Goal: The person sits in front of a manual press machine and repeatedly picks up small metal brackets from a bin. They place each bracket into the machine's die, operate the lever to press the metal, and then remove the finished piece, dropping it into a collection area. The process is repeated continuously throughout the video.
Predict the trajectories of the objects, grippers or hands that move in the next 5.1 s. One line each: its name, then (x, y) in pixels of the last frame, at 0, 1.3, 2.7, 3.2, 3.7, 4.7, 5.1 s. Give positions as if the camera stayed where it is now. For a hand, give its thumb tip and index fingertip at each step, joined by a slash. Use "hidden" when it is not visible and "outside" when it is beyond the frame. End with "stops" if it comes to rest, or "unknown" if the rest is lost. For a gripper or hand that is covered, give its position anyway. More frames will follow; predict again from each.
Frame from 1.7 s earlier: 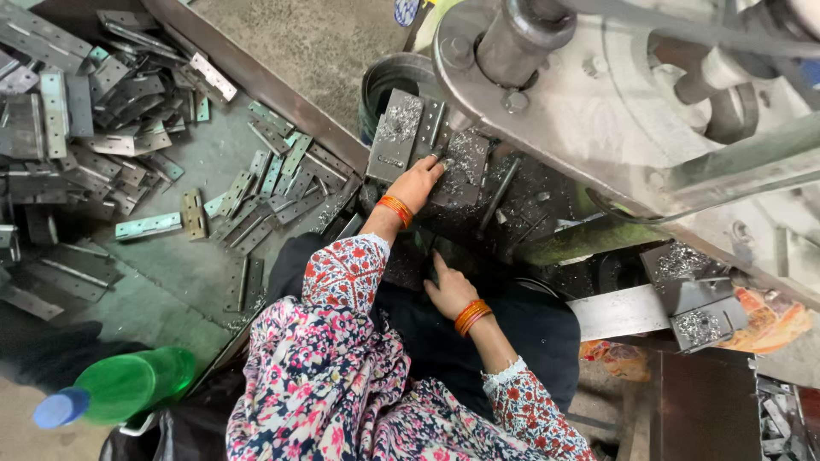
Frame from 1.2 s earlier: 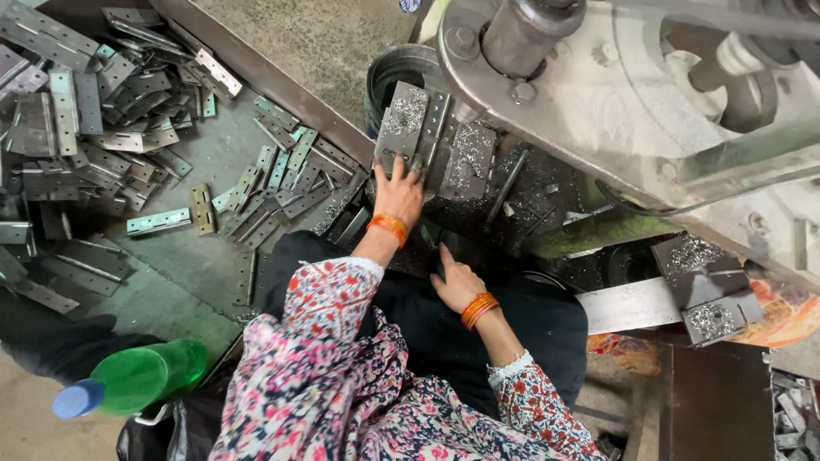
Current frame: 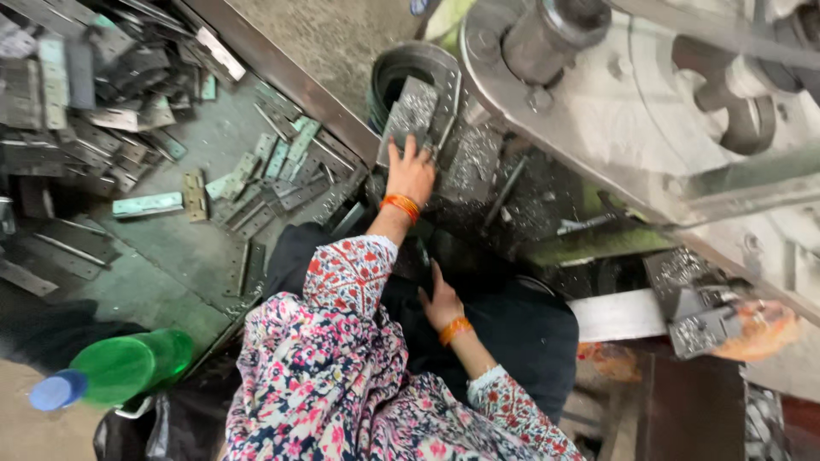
bent metal lever with black grip: (425, 254) (420, 256) (434, 234) (434, 234) (431, 249) (420, 252) (435, 245)
dark steel hinge: (447, 113) (446, 124) (469, 168) (442, 154) (442, 146) (439, 137) (443, 129)
left hand: (428, 169)/(427, 160) (430, 158)/(433, 141) (425, 164)/(429, 139) (431, 181)/(429, 169) (428, 174)/(429, 164) (428, 166)/(428, 156) (431, 160)/(429, 154)
right hand: (419, 291)/(434, 260) (417, 294)/(433, 260) (483, 191)/(495, 174) (440, 253)/(451, 225) (427, 286)/(443, 252) (420, 291)/(435, 258) (431, 284)/(444, 251)

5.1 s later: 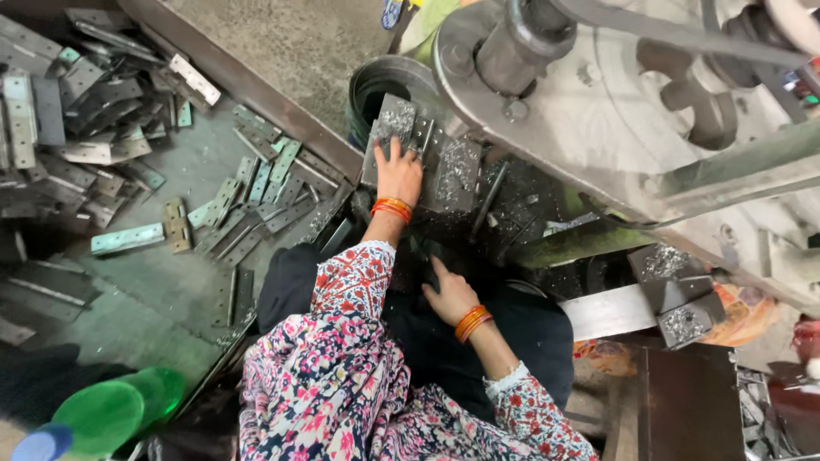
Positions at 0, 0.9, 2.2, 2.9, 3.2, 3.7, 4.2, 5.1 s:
bent metal lever with black grip: (428, 251) (420, 272) (413, 238) (425, 245) (420, 254) (420, 250) (422, 253) (414, 270)
dark steel hinge: (233, 296) (233, 296) (239, 202) (428, 138) (426, 134) (424, 126) (424, 120) (426, 135)
left hand: (417, 168)/(414, 162) (419, 168)/(419, 152) (257, 232)/(236, 206) (412, 197)/(409, 187) (412, 186)/(411, 176) (413, 178)/(412, 171) (412, 171)/(412, 161) (420, 167)/(420, 146)
right hand: (427, 290)/(437, 256) (413, 306)/(428, 276) (427, 280)/(435, 247) (424, 282)/(434, 244) (418, 296)/(430, 260) (426, 289)/(436, 255) (425, 294)/(434, 258) (411, 308)/(424, 274)

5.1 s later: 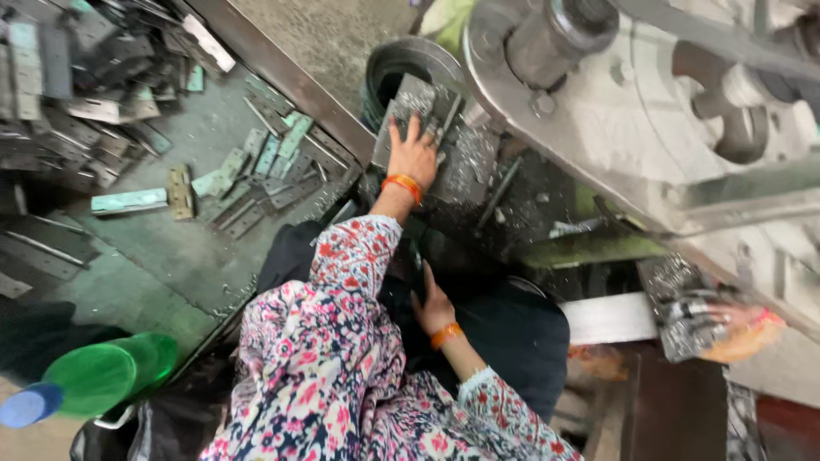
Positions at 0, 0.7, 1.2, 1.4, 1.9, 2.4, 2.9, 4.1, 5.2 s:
bent metal lever with black grip: (418, 257) (432, 228) (423, 221) (424, 222) (425, 225) (427, 228) (414, 250) (412, 247) (402, 225)
dark steel hinge: (447, 120) (440, 163) (441, 172) (446, 179) (447, 164) (434, 150) (434, 138) (434, 118) (440, 111)
left hand: (435, 153)/(437, 131) (418, 188)/(421, 172) (405, 180)/(410, 162) (404, 167)/(399, 159) (418, 167)/(427, 142) (417, 176)/(417, 167) (420, 169)/(421, 157) (420, 156)/(420, 145) (257, 193)/(254, 172)
right hand: (412, 296)/(428, 263) (429, 265)/(443, 231) (431, 238)/(451, 212) (446, 201)/(473, 176) (441, 197)/(440, 177) (432, 262)/(447, 225) (408, 294)/(427, 261) (408, 291)/(424, 254) (425, 273)/(434, 239)

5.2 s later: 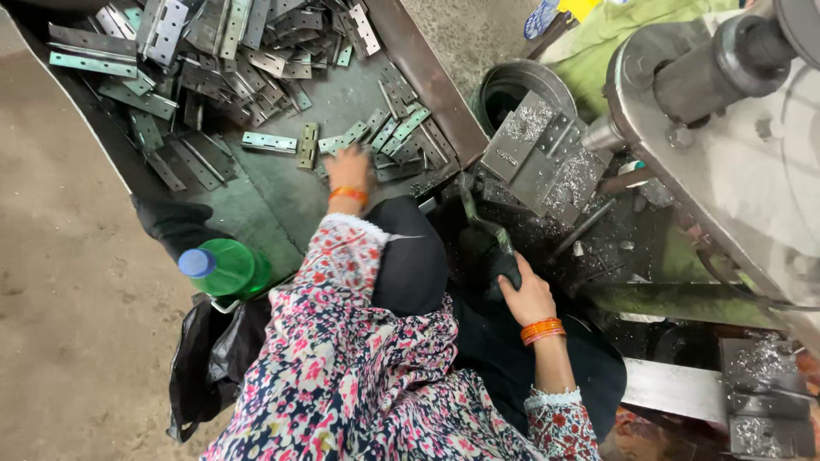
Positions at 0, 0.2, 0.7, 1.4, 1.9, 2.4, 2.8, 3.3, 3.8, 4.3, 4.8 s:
bent metal lever with black grip: (489, 228) (490, 229) (493, 230) (496, 229) (500, 236) (500, 242) (489, 256) (485, 259) (479, 257) (491, 249) (495, 247)
dark steel hinge: hidden hidden (345, 172) (325, 139) (532, 169) (536, 145) (551, 131) (552, 126) (541, 132) stops
left hand: (363, 169)/(366, 151) (341, 176)/(336, 164) (339, 185)/(335, 171) (318, 151)/(315, 130) (509, 168)/(515, 152) (510, 184)/(507, 176) (514, 182)/(513, 174) (514, 176)/(515, 168) (520, 166)/(520, 159) (523, 166)/(532, 149) (519, 169)/(519, 158)
right hand: (500, 278)/(516, 249) (499, 280)/(515, 251) (501, 278)/(516, 249) (501, 279)/(516, 250) (494, 277)/(513, 247) (485, 286)/(514, 253) (475, 291)/(504, 259) (467, 296)/(494, 268) (464, 296)/(491, 268) (478, 292)/(501, 260) (482, 286)/(505, 254)

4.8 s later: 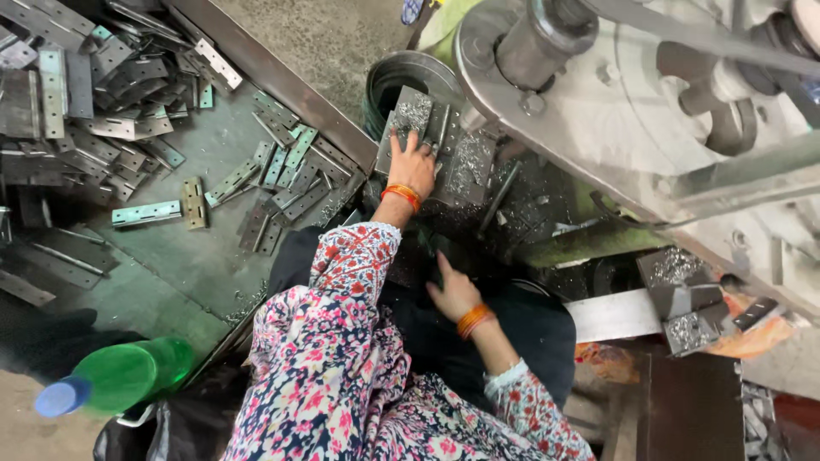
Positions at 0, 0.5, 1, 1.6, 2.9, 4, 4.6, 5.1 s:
bent metal lever with black grip: (432, 246) (437, 241) (441, 255) hidden (425, 257) (419, 257) (420, 228) (425, 228)
dark steel hinge: (442, 132) (440, 174) (441, 176) (434, 172) (439, 143) (441, 122) (454, 121) (454, 121)
dark steel hinge: (260, 228) (260, 228) (260, 228) (260, 228) (260, 228) (260, 228) (274, 209) (236, 207)
left hand: (431, 165)/(429, 155) (422, 200)/(422, 187) (428, 185)/(433, 171) (431, 189)/(429, 173) (427, 171)/(428, 162) (435, 158)/(433, 146) (281, 234)/(268, 217) (261, 223)/(237, 202)
right hand: (430, 286)/(443, 250) (436, 277)/(447, 240) (460, 229)/(479, 202) (437, 213)/(440, 187) (418, 302)/(435, 263) (415, 298)/(430, 262) (438, 275)/(446, 239) (439, 274)/(448, 239)

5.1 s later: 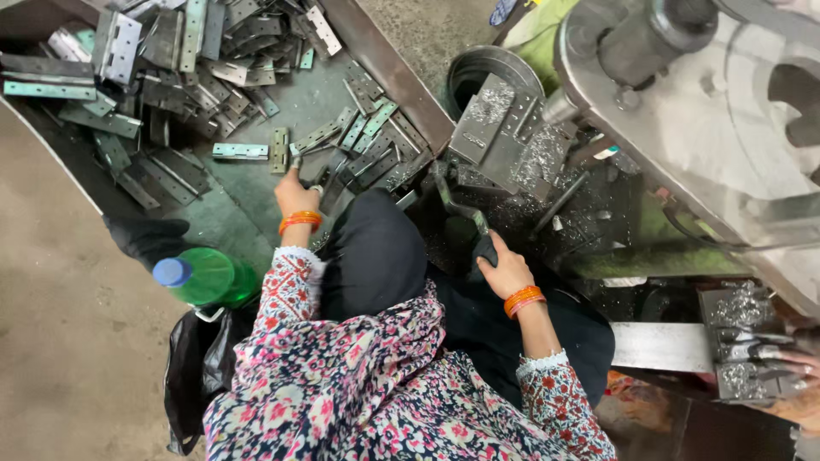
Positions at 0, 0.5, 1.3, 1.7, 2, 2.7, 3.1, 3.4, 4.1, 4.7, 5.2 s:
bent metal lever with black grip: (471, 214) (477, 220) (476, 222) (469, 237) (474, 231) (466, 239) (473, 233) (464, 240) (477, 223) stops
dark steel hinge: (300, 164) (477, 127) (502, 133) (511, 116) (514, 110) (505, 120) (507, 121) (508, 114) (495, 151) (500, 159) (515, 154)
left hand: (316, 186)/(299, 162) (469, 136)/(470, 114) (479, 169)/(478, 163) (481, 167)/(479, 162) (488, 160)/(488, 153) (490, 147)/(491, 140) (485, 155)/(486, 149) (490, 147)/(497, 129) (472, 188)/(471, 179) (475, 175)/(481, 165) (466, 147)/(470, 123)
right hand: (478, 260)/(492, 229) (475, 262)/(488, 230) (469, 265)/(483, 231) (456, 284)/(477, 248) (467, 277)/(485, 242) (455, 283)/(475, 250) (465, 274)/(483, 238) (453, 280)/(473, 246) (471, 261)/(487, 228) (489, 238)/(508, 214) (519, 182)/(526, 164)

